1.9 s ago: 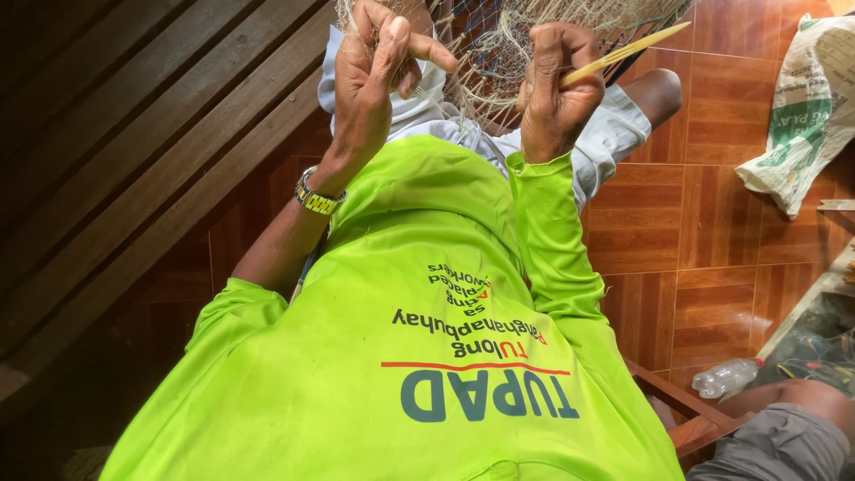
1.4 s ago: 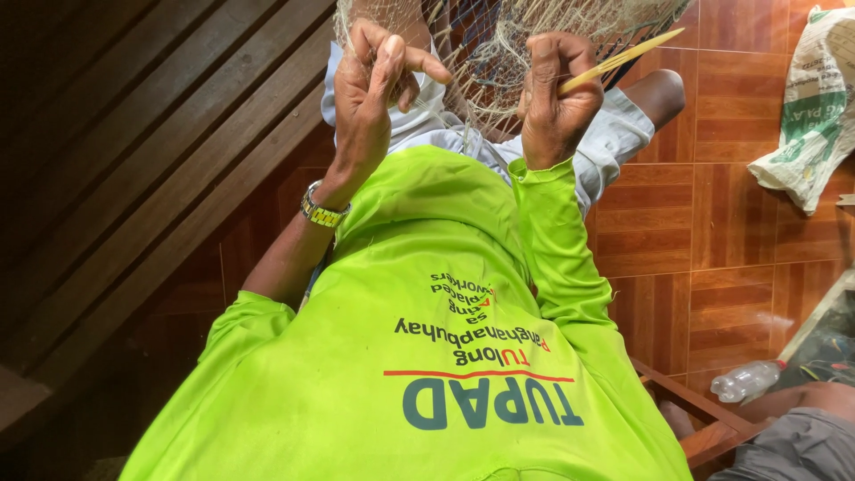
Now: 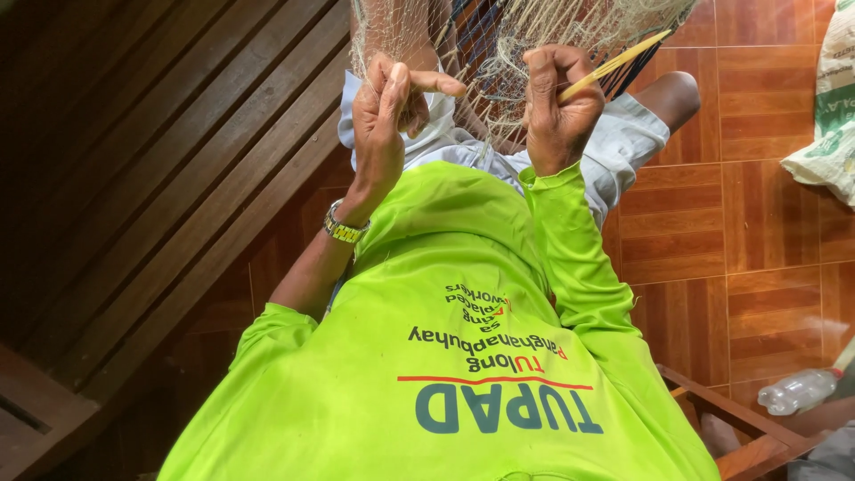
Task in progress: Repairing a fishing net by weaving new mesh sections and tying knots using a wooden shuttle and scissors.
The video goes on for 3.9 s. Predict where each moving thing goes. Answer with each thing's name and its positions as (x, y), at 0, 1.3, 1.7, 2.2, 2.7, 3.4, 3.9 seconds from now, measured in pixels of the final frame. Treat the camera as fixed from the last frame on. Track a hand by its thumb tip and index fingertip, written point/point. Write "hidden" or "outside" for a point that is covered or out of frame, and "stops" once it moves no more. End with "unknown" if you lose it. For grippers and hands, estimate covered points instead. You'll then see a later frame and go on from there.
wooden netting shuttle: (594, 76) (555, 69) (529, 57) (522, 53) (506, 88) (451, 110) (454, 112)
pale mesh fishing net: (501, 47) (481, 32) (483, 23) (476, 26) (484, 50) (438, 72) (435, 79)
left hand: (403, 72)/(406, 99) (409, 83)/(414, 104) (410, 82)/(415, 107) (402, 79)/(402, 102) (384, 63)/(383, 85) (422, 72)/(417, 82) (401, 76)/(423, 80)
right hand: (540, 56)/(529, 62) (563, 66)/(547, 56) (530, 54)/(529, 45) (535, 50)/(526, 29) (521, 110)/(507, 73) (472, 132)/(460, 110) (550, 106)/(540, 154)

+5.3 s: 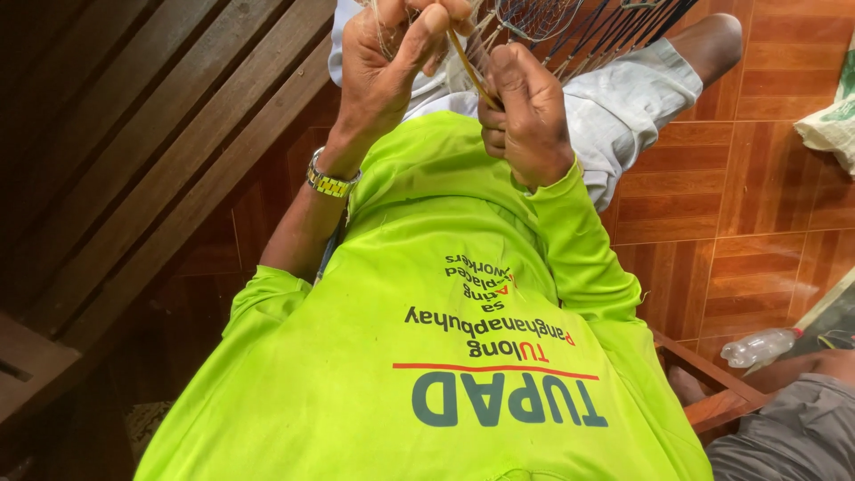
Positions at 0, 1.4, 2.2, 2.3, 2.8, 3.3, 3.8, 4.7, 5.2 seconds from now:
wooden netting shuttle: (468, 67) (459, 67) (566, 33) (575, 33) (547, 6) (561, 14) (564, 15) outside outside
pale mesh fishing net: (461, 19) (455, 19) outside outside outside outside outside outside outside
left hand: (438, 11)/(462, 11) (449, 13)/(443, 32) outside/(393, 0) outside outside/(395, 12) outside/(405, 5) outside (407, 13)/(411, 38) (411, 25)/(465, 15)
right hand: (500, 51)/(502, 90) (484, 86)/(487, 60) (567, 52)/(558, 9) (571, 49)/(579, 10) (509, 11)/outside (510, 18)/(515, 30) (511, 19)/(517, 37) (595, 11)/outside outside

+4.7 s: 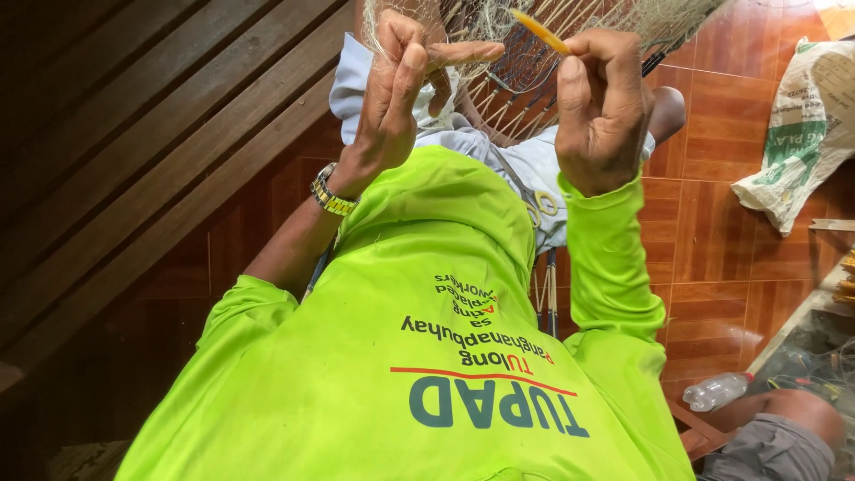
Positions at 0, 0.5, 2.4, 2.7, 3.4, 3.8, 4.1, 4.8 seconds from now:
wooden netting shuttle: (562, 48) (553, 34) hidden hidden hidden (464, 43) (453, 49) (422, 63)
pale mesh fishing net: (492, 24) (488, 13) (427, 27) (433, 34) (450, 53) (465, 55) (481, 50) (488, 43)
left hand: (421, 49)/(420, 71) (423, 59)/(466, 58) outside/(364, 29) (479, 27)/(423, 63) (441, 19)/(396, 61) (448, 23)/(404, 68) (440, 64)/(466, 51) (410, 66)/(419, 60)
right hand: (574, 63)/(571, 51) (574, 40)/(562, 36) unknown

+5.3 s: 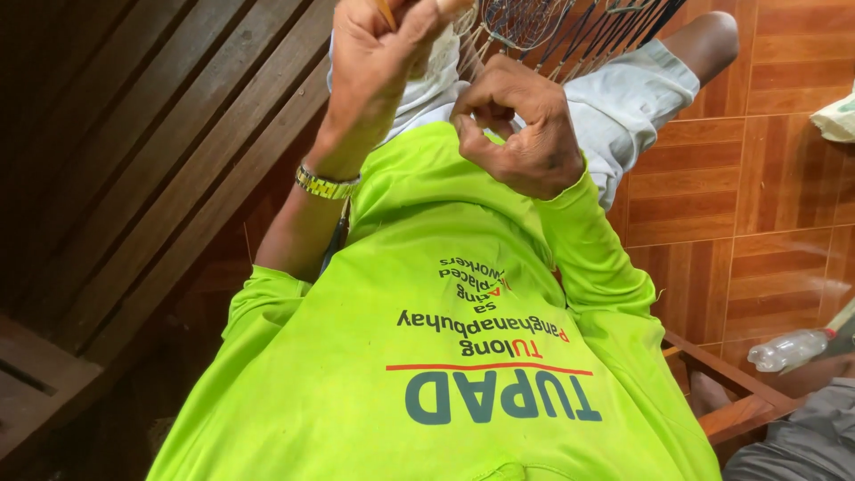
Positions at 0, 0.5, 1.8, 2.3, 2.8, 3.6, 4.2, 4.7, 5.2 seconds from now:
wooden netting shuttle: (386, 13) (390, 15) (391, 11) (414, 41) (399, 30) (357, 15) (381, 32) (372, 34) (431, 57)
pale mesh fishing net: (470, 16) (473, 9) outside outside outside (462, 1) outside outside (552, 4)
left hand: (436, 4)/(400, 59) (443, 3)/(463, 12) (408, 13)/(419, 52) (424, 37)/(409, 77) (398, 28)/(401, 57) outside/(380, 25) outside/(376, 24) outside/(380, 23) (423, 11)/(407, 28)
right hand: (459, 116)/(462, 125) (522, 37)/(515, 38) outside unknown

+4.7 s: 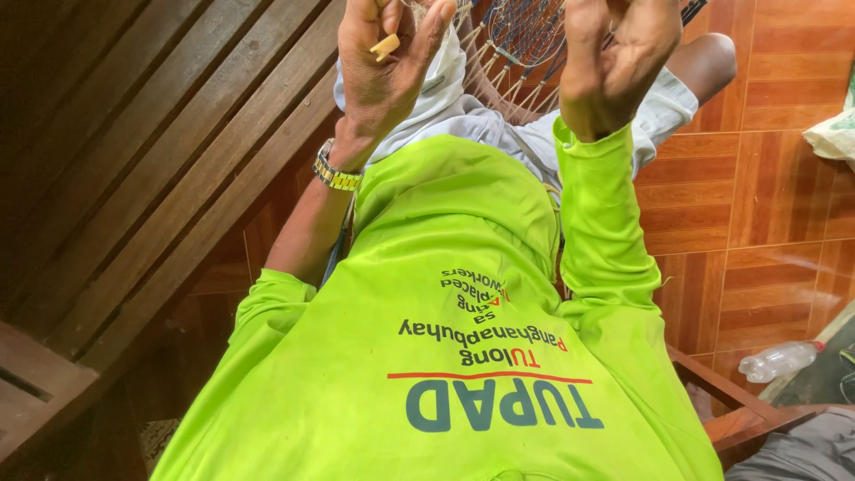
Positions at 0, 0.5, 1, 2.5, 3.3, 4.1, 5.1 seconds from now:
wooden netting shuttle: (386, 45) (444, 70) hidden (580, 86) (576, 85) (586, 78) (604, 75)
pale mesh fishing net: (470, 13) (566, 22) (509, 8) (530, 11) outside (505, 6) (478, 17)
left hand: (448, 10)/(395, 35) (437, 24)/(421, 41) (458, 17)/outside outside/(397, 18) outside outside (411, 25)/(448, 8)
right hand: outside/(596, 19) (424, 81)/(430, 38) outside (590, 40)/(576, 49) (582, 45)/(568, 55) (595, 41)/(579, 47) (638, 51)/(604, 38)

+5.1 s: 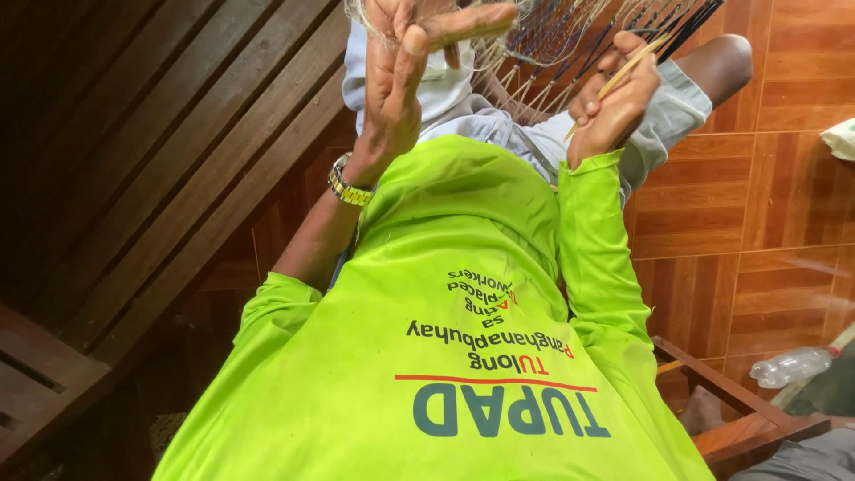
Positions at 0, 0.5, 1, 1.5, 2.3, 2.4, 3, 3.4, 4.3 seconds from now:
wooden netting shuttle: (615, 80) (660, 23) outside outside (507, 6) (506, 5) (487, 1) (475, 16) (453, 43)
pale mesh fishing net: (488, 24) (497, 20) (501, 17) (494, 20) (491, 19) (485, 13) (510, 11) (506, 7) (504, 4)
left hand: (421, 32)/(457, 15) (428, 23)/(432, 41) (440, 27)/(455, 46) (441, 29)/(418, 51) (420, 24)/outside (412, 16)/outside (474, 30)/outside outside/(446, 18) (439, 70)/(449, 53)
right hand: (650, 56)/(615, 43) (732, 0)/(719, 5) outside outside outside outside outside outside/(536, 19) (491, 31)/(481, 31)

